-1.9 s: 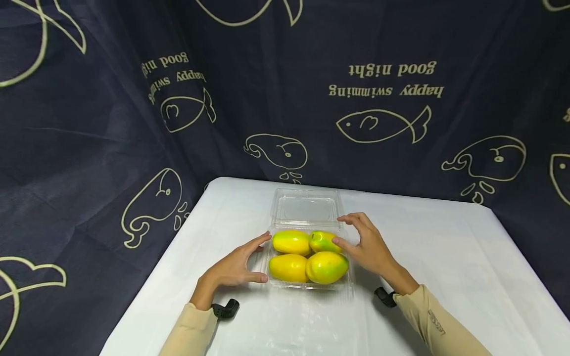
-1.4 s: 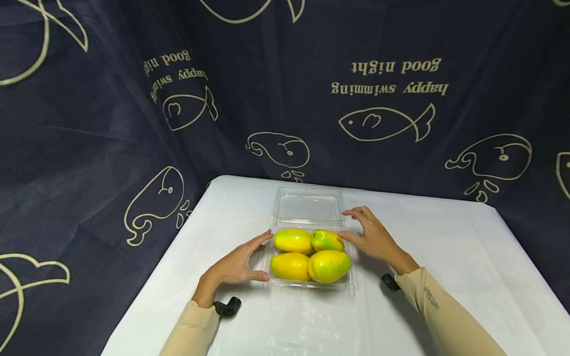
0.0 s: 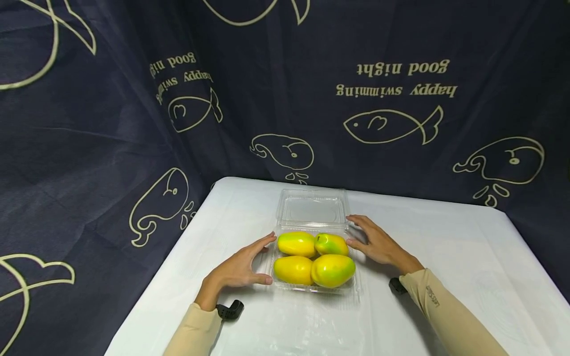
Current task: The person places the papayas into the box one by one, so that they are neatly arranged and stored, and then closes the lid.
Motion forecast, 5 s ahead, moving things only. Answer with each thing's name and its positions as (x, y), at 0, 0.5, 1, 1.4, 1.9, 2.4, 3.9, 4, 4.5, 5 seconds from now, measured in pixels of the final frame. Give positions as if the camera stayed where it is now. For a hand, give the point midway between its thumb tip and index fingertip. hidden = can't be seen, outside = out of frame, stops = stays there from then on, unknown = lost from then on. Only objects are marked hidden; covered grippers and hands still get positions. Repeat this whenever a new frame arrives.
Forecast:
clear plastic clamshell box lid: (313, 208) (314, 195) (315, 194) (315, 196) (314, 198) (314, 207) (311, 233) (311, 234) (313, 247) (313, 249)
right hand: (348, 230) (349, 229) (353, 224) (353, 226) (355, 225) (359, 230) (368, 267) (368, 268) (370, 276) (364, 279)

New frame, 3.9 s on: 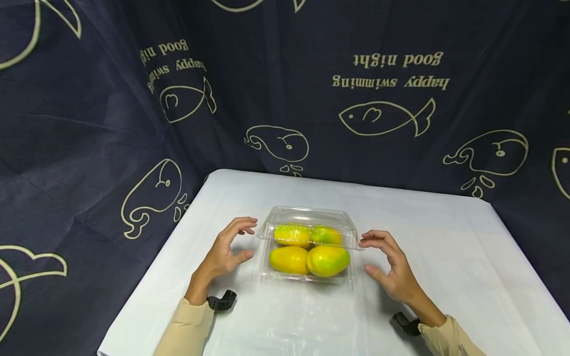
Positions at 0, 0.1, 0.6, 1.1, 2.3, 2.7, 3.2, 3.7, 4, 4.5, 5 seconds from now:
clear plastic clamshell box lid: (308, 223) (308, 224) (309, 237) (309, 240) stops
left hand: (255, 239) (256, 241) (262, 250) (263, 252) (266, 259) stops
right hand: (363, 256) (363, 257) (364, 265) (359, 268) (355, 266) (354, 268) stops

